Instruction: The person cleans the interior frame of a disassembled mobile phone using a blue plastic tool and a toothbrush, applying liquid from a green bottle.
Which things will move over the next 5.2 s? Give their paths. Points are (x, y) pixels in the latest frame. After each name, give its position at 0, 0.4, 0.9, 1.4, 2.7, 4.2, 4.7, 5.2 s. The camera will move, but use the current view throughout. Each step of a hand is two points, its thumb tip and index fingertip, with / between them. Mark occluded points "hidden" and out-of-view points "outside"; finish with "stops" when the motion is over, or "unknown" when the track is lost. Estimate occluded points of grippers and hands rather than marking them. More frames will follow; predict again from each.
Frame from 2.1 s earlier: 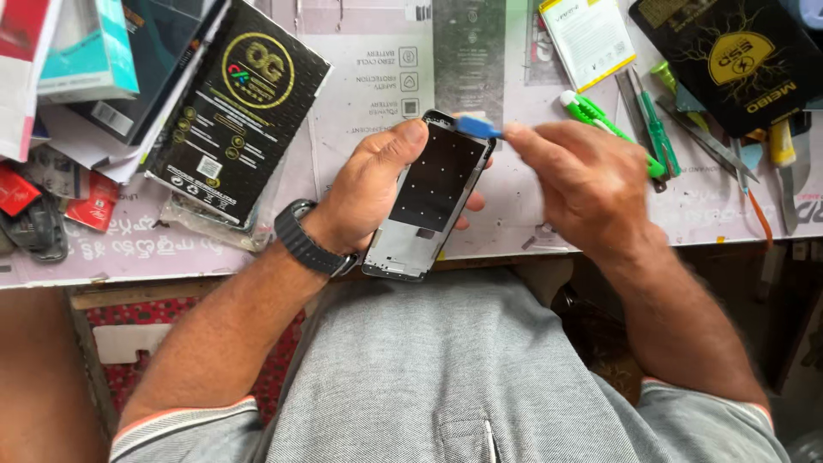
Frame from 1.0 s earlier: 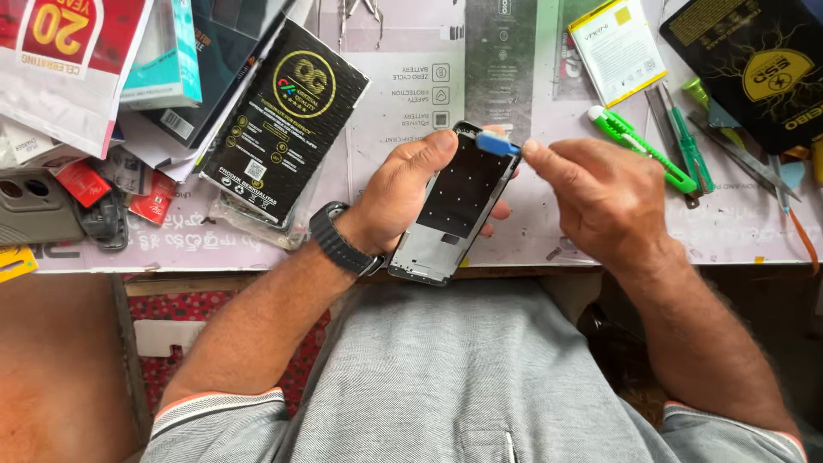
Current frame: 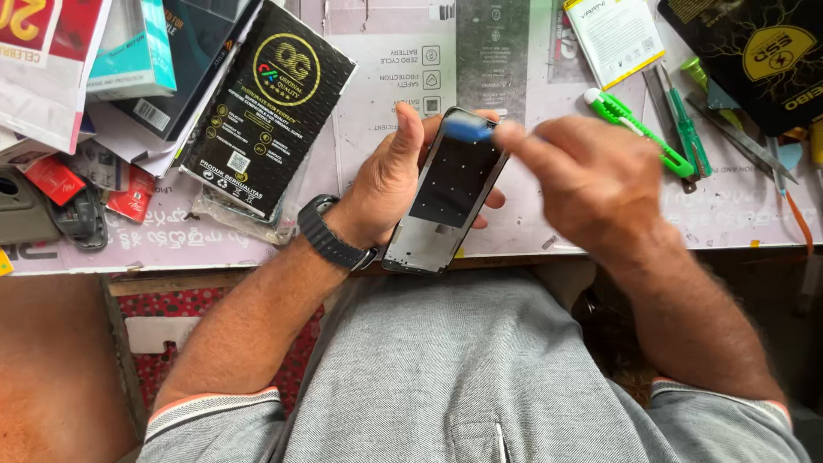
blue toothbrush: (478, 134) (511, 126) (498, 122) (529, 128) (494, 119) (521, 136) (498, 126) (447, 154)
left hand: (399, 110)/(498, 126) (419, 106)/(494, 118) (421, 107)/(493, 121) (417, 109)/(486, 118) (425, 107)/(493, 143) (406, 106)/(480, 118) (420, 111)/(492, 125) (375, 107)/(485, 120)
right hand: (533, 141)/(499, 126) (558, 140)/(537, 119) (554, 136)/(523, 116) (566, 138)/(553, 120) (549, 136)/(519, 115) (561, 140)/(537, 124) (541, 137)/(521, 118) (503, 166)/(464, 155)

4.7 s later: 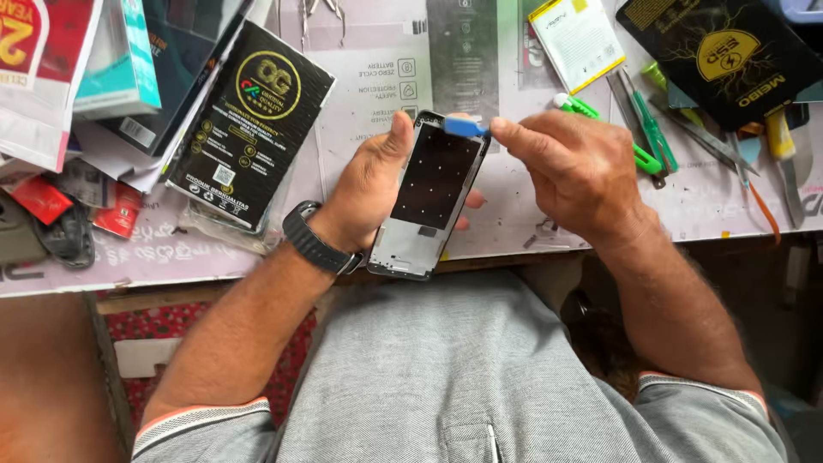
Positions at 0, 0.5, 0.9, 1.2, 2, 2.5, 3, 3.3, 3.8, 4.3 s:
disassembled phone frame: (428, 195) (416, 200) (419, 178) (419, 179) (419, 167) (417, 166) (412, 179) (413, 176) (415, 193) (420, 190)
blue toothbrush: (473, 130) (426, 158) (384, 244) (388, 258) (408, 255) (422, 253) (450, 211) (456, 204) (496, 150) (494, 130)
left hand: (397, 118)/(469, 129) (354, 116)/(461, 125) (392, 113)/(456, 121) (390, 106)/(452, 136) (391, 93)/(450, 132) (390, 97)/(446, 126) (377, 108)/(451, 110) (379, 99)/(454, 100) (394, 112)/(464, 119) (397, 110)/(465, 123)
right hand: (515, 139)/(494, 121) (480, 167)/(442, 158) (430, 255)/(398, 239) (448, 252)/(400, 250) (469, 249)/(423, 248) (488, 248)/(441, 246) (496, 206)/(478, 204) (502, 207)/(483, 200) (546, 147)/(520, 145) (533, 140)/(515, 122)

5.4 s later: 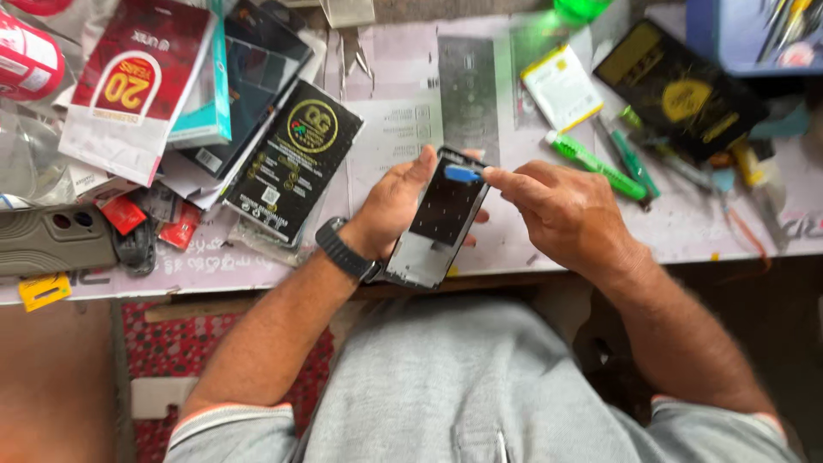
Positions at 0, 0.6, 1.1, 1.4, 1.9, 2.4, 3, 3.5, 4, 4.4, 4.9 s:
disassembled phone frame: (437, 219) (429, 213) (426, 210) (426, 211) (423, 201) (492, 209) (487, 206) (509, 274) (429, 186) (431, 180) (439, 175)
blue toothbrush: (471, 176) (443, 179) (438, 160) (455, 155) (534, 165) (547, 165) (540, 179) (551, 178) (541, 168) (537, 167) (521, 113)
left hand: (420, 150)/(473, 162) (392, 141)/(465, 160) (385, 136)/(464, 160) (388, 142)/(463, 164) (390, 136)/(458, 151) (427, 182)/(513, 226) (440, 164)/(539, 201) (435, 249)/(522, 276) (398, 116)/(460, 137) (409, 113)/(466, 131) (414, 104)/(472, 116)
right hand: (507, 190)/(490, 174) (483, 178)/(459, 169) (476, 160)/(452, 153) (493, 167)/(474, 152) (553, 176)/(554, 161) (569, 171)/(564, 157) (559, 187)/(559, 173) (572, 184)/(570, 171) (553, 172)/(557, 158) (553, 170)/(551, 156) (533, 125)/(521, 105)

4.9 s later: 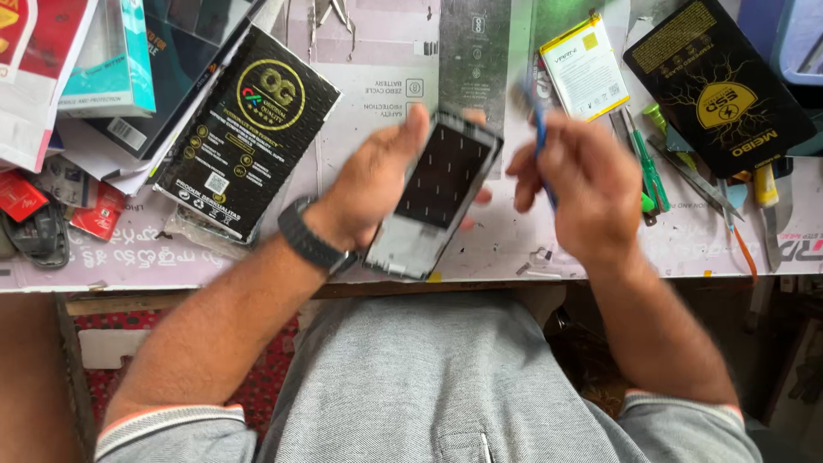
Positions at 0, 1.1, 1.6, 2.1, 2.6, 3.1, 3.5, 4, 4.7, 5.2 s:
disassembled phone frame: (433, 194) (438, 171) (430, 167) (425, 183) (431, 172) (407, 182) (422, 193) (391, 191) (399, 188) (401, 190)
blue toothbrush: (540, 129) (552, 67) (474, 104) (461, 88) (498, 95) (520, 86) (472, 137) (380, 203) (416, 161) (413, 167)
left hand: (411, 110)/(480, 122) (407, 81)/(477, 77) (385, 56)/(475, 88) (383, 81)/(482, 104) (382, 60)/(480, 81) (472, 172)/(462, 125) (419, 254)/(382, 155) (399, 260)/(315, 179) (398, 262)/(322, 175) (400, 263)/(325, 182)
right hand: (553, 146)/(541, 118) (552, 65)/(548, 12) (487, 104)/(481, 89) (506, 72)/(488, 67) (522, 105)/(523, 89) (545, 99)/(546, 90) (509, 147)/(500, 140) (412, 190)/(398, 195) (454, 175)/(434, 166) (449, 182)/(428, 168)

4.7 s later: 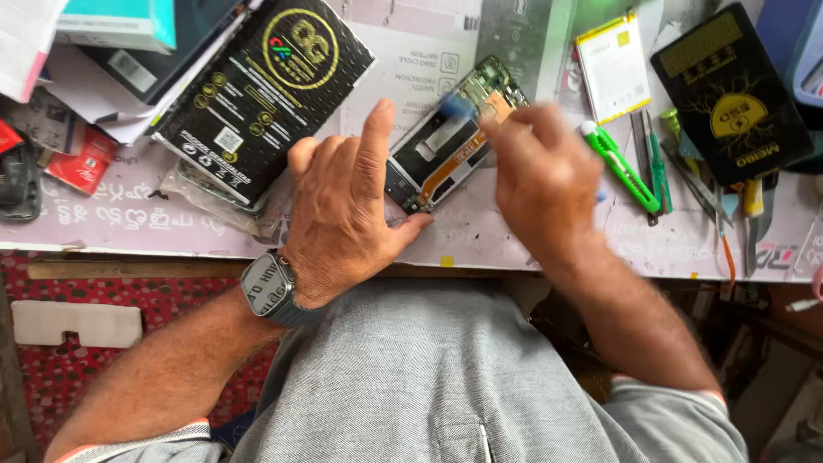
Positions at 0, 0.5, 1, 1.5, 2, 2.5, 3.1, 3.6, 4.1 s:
disassembled phone frame: (450, 136) (455, 137) (451, 134) (450, 139) (475, 144) (488, 131) (508, 129) (490, 141) (489, 134)
blue toothbrush: (467, 112) (461, 118) (437, 176) (480, 171) (494, 176) (607, 122) (624, 129) (592, 88) (603, 87)
left hand: (426, 220)/(380, 103) (430, 221)/(386, 110) (428, 215)/(382, 114) (422, 214)/(377, 115) (436, 221)/(422, 104) (515, 158)/(533, 64) (518, 71)/(558, 94) (494, 68)/(557, 87) (497, 66)/(555, 78)
right hand: (503, 133)/(486, 119) (496, 141)/(480, 120) (469, 193)/(456, 177) (504, 193)/(491, 186) (523, 198)/(516, 181) (615, 153)/(628, 136) (625, 161)/(646, 142) (609, 126)/(620, 100) (620, 108)/(631, 90)

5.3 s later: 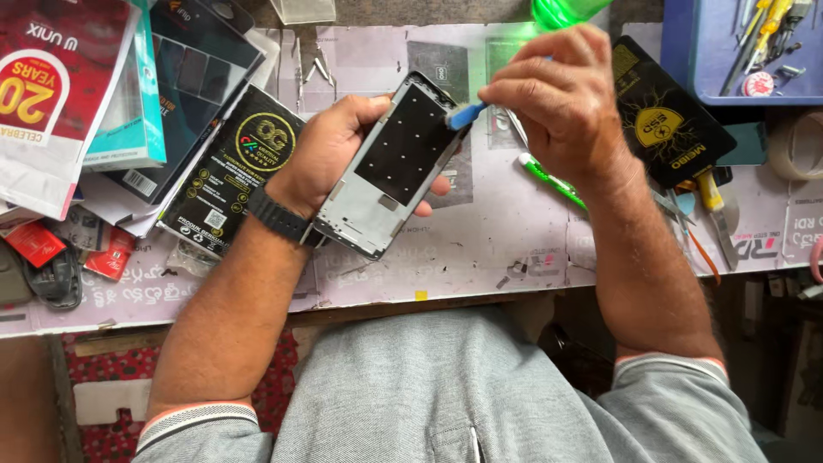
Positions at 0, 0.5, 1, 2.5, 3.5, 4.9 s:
disassembled phone frame: (392, 166) (393, 173) (392, 172) (396, 174) (394, 173) (373, 179)
blue toothbrush: (472, 112) (469, 106) (475, 102) (458, 113) (413, 146) (342, 229)
left hand: (382, 100)/(439, 117) (390, 108)/(443, 123) (386, 108)/(439, 127) (396, 111)/(447, 136) (397, 89)/(448, 132) (410, 160)/(422, 148)
right hand: (502, 87)/(491, 99) (502, 67)/(481, 88) (505, 79)/(494, 92) (497, 80)/(478, 102) (438, 106)/(430, 135) (380, 209)/(357, 219)

